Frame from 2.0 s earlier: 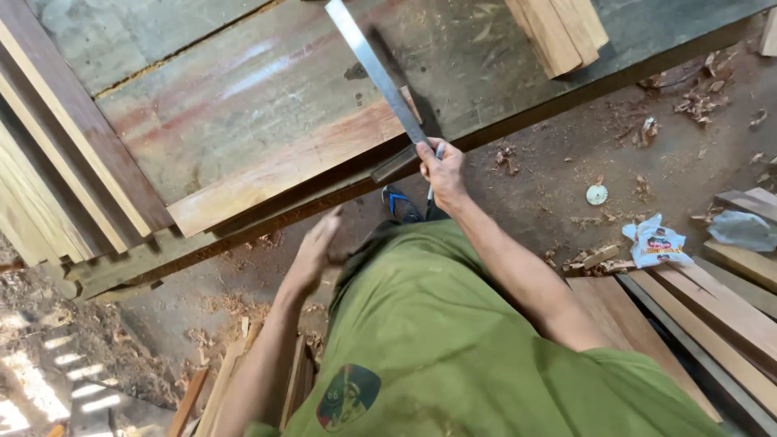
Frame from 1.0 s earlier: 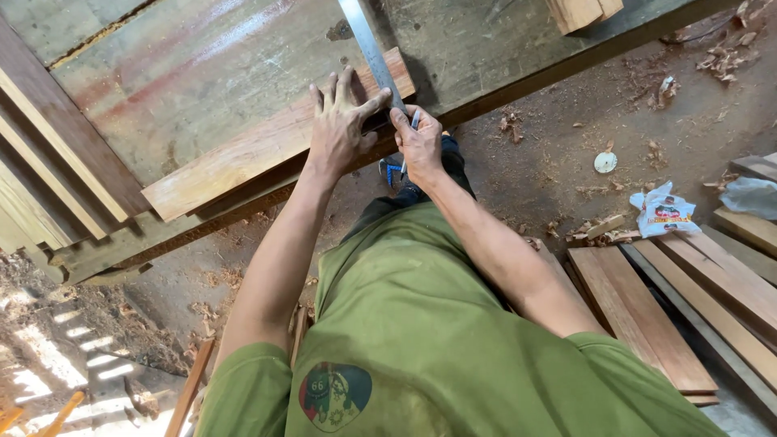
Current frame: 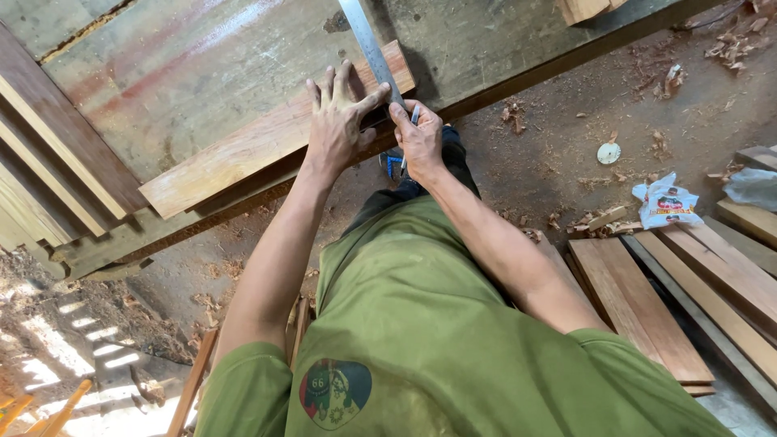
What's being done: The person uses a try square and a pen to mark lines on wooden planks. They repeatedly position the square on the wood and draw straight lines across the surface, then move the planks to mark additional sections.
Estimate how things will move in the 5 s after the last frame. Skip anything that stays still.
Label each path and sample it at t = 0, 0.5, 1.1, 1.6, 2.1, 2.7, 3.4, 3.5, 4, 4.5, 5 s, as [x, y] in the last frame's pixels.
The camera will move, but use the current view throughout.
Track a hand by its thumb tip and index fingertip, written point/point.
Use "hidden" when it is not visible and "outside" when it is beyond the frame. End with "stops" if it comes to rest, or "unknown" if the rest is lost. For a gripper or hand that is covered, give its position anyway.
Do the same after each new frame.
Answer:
steel try square with dark handle: [369, 46] [371, 47] [371, 49] [371, 51] [367, 49] [360, 25] [359, 15] [359, 16] [358, 14] [356, 9] [451, 6]
light blue pen: [412, 131] [415, 143] [426, 154] [434, 152] [449, 143] [427, 99] [400, 85] [405, 96] [418, 121] [420, 147] [469, 144]
left hand: [371, 131]/[388, 83] [374, 131]/[387, 81] [378, 133]/[386, 82] [377, 131]/[384, 82] [372, 133]/[384, 85] [372, 135]/[384, 90] [376, 126]/[388, 78] [376, 127]/[388, 79] [375, 126]/[388, 80] [375, 125]/[387, 79] [274, 120]/[273, 84]
right hand: [392, 104]/[395, 109] [397, 126]/[398, 130] [414, 151]/[407, 156] [424, 146]/[412, 155] [460, 130]/[445, 138] [434, 109]/[424, 87] [394, 99]/[384, 79] [395, 108]/[387, 88] [410, 124]/[410, 119] [394, 91]/[392, 104] [465, 92]/[463, 99]

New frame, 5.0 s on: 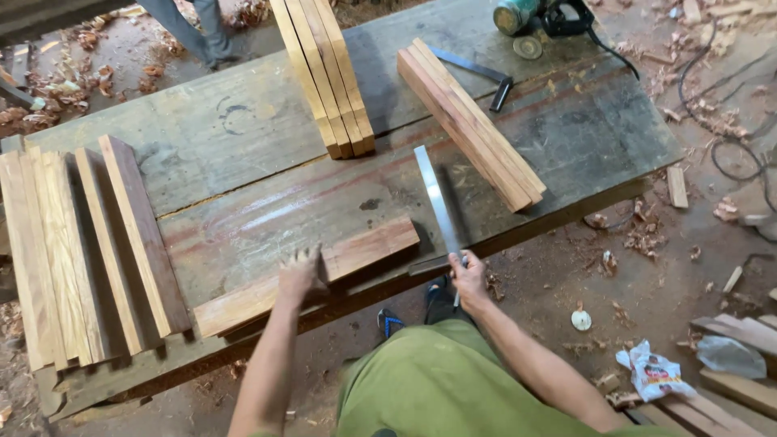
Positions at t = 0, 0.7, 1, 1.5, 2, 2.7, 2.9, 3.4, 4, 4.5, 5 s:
steel try square with dark handle: [439, 206] [406, 204] [382, 206] [384, 201] stops
light blue pen: [459, 289] [440, 286] [418, 284] [417, 277] [419, 275] [422, 276] [439, 267] [440, 239] [447, 250] [440, 246] [451, 261]
pinkish wooden plank: [308, 274] [312, 287] [315, 283] [316, 283] [318, 284] [321, 283] [322, 284] [313, 287] stops
left hand: [318, 267]/[323, 244] [312, 290]/[323, 271] [390, 282]/[388, 243] [387, 269]/[402, 242] [388, 268]/[403, 242] stops
right hand: [452, 254]/[451, 258] [429, 257]/[426, 259] [405, 253]/[403, 257] [402, 248]/[400, 254] [405, 246]/[402, 253] [403, 249]/[402, 254] [431, 258]/[421, 263] [445, 241]/[438, 236] [449, 249]/[443, 246] [440, 248]/[432, 239] [449, 257]/[446, 256]

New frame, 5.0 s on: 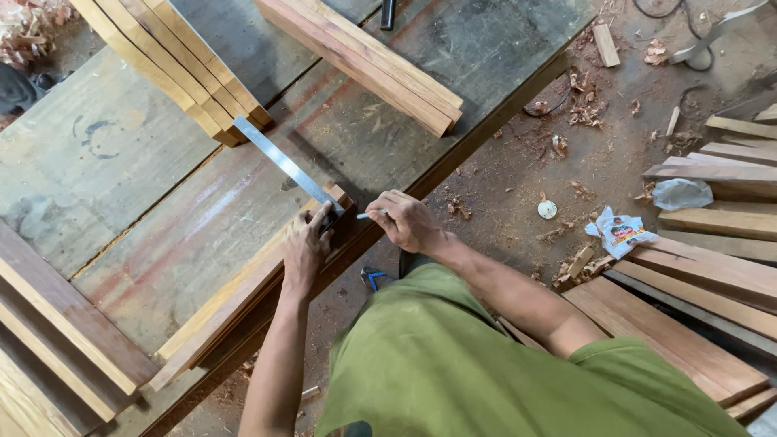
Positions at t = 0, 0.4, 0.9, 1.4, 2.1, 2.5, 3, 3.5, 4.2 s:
steel try square with dark handle: [289, 168] [304, 188] [312, 225] [377, 157] [373, 128] [401, 156] [381, 272] [407, 263] [337, 230]
light blue pen: [373, 215] [407, 218] hidden hidden [400, 204] [395, 245] [389, 296] [422, 267] [372, 240]
pinkish wooden plank: [250, 294] [247, 298] [239, 301] [249, 288] [184, 295] [175, 209] [243, 278] [253, 273] [238, 274]
left hand: [329, 235]/[329, 206] [317, 240]/[316, 215] [322, 278]/[308, 256] [223, 278]/[254, 283] [161, 276]/[181, 282] [211, 240]/[173, 243] [285, 278]/[243, 254] [283, 279]/[248, 251] [328, 243]/[332, 242]
right hand: [368, 212]/[366, 211] [396, 215]/[394, 221] [324, 289]/[309, 268] [362, 248]/[361, 226] [375, 204]/[379, 198] [378, 234]/[376, 223] [366, 276]/[373, 275] [407, 252]/[400, 260] [339, 243]/[349, 245]

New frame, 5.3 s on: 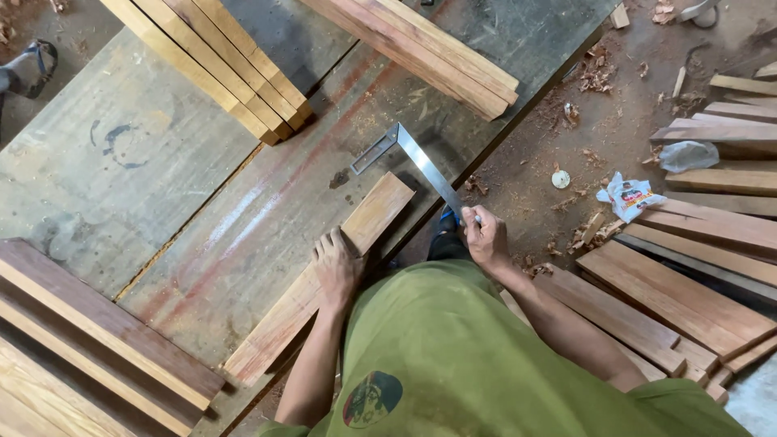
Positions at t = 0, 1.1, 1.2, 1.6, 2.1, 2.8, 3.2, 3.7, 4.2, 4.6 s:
steel try square with dark handle: [426, 168] [415, 178] [413, 175] [417, 169] [387, 201] [399, 195] [392, 191] [402, 186] stops
light blue pen: [476, 220] [461, 225] [461, 224] [463, 221] [445, 232] [463, 176] [455, 157] [431, 157] [416, 161] [409, 160]
left hand: [360, 258]/[337, 229] [393, 231]/[367, 194] [380, 236]/[360, 205] [230, 328]/[233, 339] [344, 196]/[336, 184] [364, 188]/[357, 174] [361, 192]/[353, 177] [369, 182]/[361, 171] stops
right hand: [468, 210]/[467, 227] [447, 215]/[442, 235] [446, 214]/[441, 234] [450, 209]/[448, 230] [430, 223]/[431, 242] [469, 158]/[468, 171] [462, 153]/[457, 156] [437, 160]/[431, 154] [422, 165]/[415, 158] [414, 164]/[407, 156]

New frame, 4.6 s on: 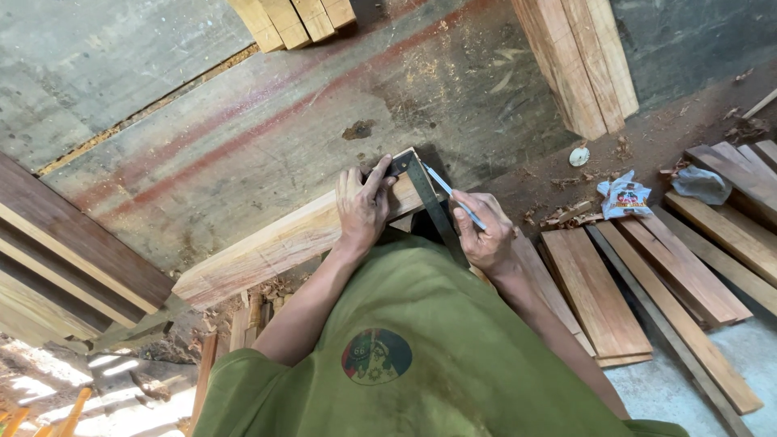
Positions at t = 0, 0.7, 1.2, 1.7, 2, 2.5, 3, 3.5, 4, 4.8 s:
steel try square with dark handle: [431, 203] [429, 201] [409, 209] [416, 208] [416, 207] [416, 207] [417, 209] [417, 210] [427, 223] [495, 226]
light blue pen: [454, 197] [479, 232] [473, 224] [446, 214] [437, 210] [436, 209] [436, 211] [454, 241] [456, 244] [499, 269]
left hand: [393, 179]/[390, 159] [392, 180]/[388, 160] [374, 188]/[370, 170] [379, 186]/[375, 167] [380, 187]/[377, 166] [380, 187]/[377, 166] [381, 187]/[377, 168] [381, 188]/[378, 168] [390, 206]/[385, 186] [346, 239]/[349, 210]
right hand: [458, 206]/[454, 192] [482, 235]/[476, 228] [482, 231]/[476, 221] [450, 227]/[447, 212] [441, 224]/[438, 210] [439, 222]/[436, 209] [439, 224]/[434, 210] [454, 249]/[449, 236] [444, 243]/[445, 218] [489, 253]/[476, 259]

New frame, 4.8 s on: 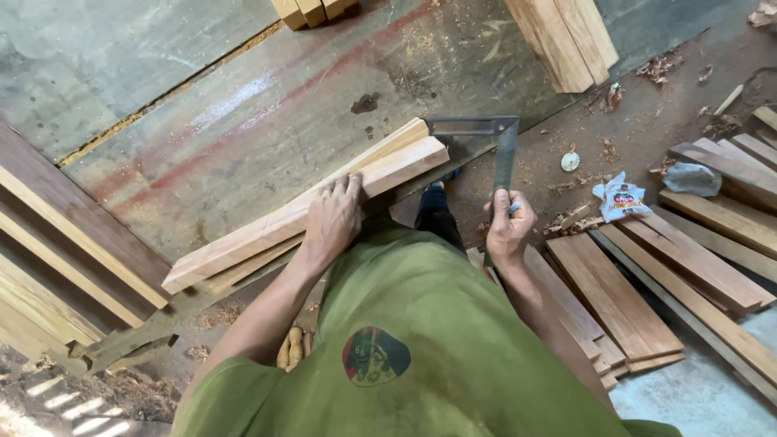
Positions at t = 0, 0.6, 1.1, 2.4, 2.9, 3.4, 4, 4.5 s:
steel try square with dark handle: [504, 164] [434, 176] [441, 176] [440, 172] [440, 173] [441, 179] [499, 117] [450, 123]
light blue pen: [514, 208] [461, 201] [505, 169] [468, 161] [483, 166] [490, 201] [526, 167] [518, 111]
pinkish wooden plank: [306, 216] [316, 222] [319, 209] [324, 204] [321, 206] [312, 218] [312, 235] [310, 214]
left hand: [357, 206]/[359, 175] [405, 167]/[399, 136] [408, 150]/[409, 130] [407, 150]/[406, 130] [407, 149]/[406, 130] [404, 154]/[402, 134] [357, 214]/[357, 215] [311, 210]/[313, 225]
right hand: [502, 191]/[489, 203] [446, 190]/[440, 207] [519, 165]/[503, 164] [481, 173]/[472, 162] [493, 173]/[482, 161] [495, 202]/[486, 200] [511, 158]/[509, 137] [468, 140]/[466, 121]

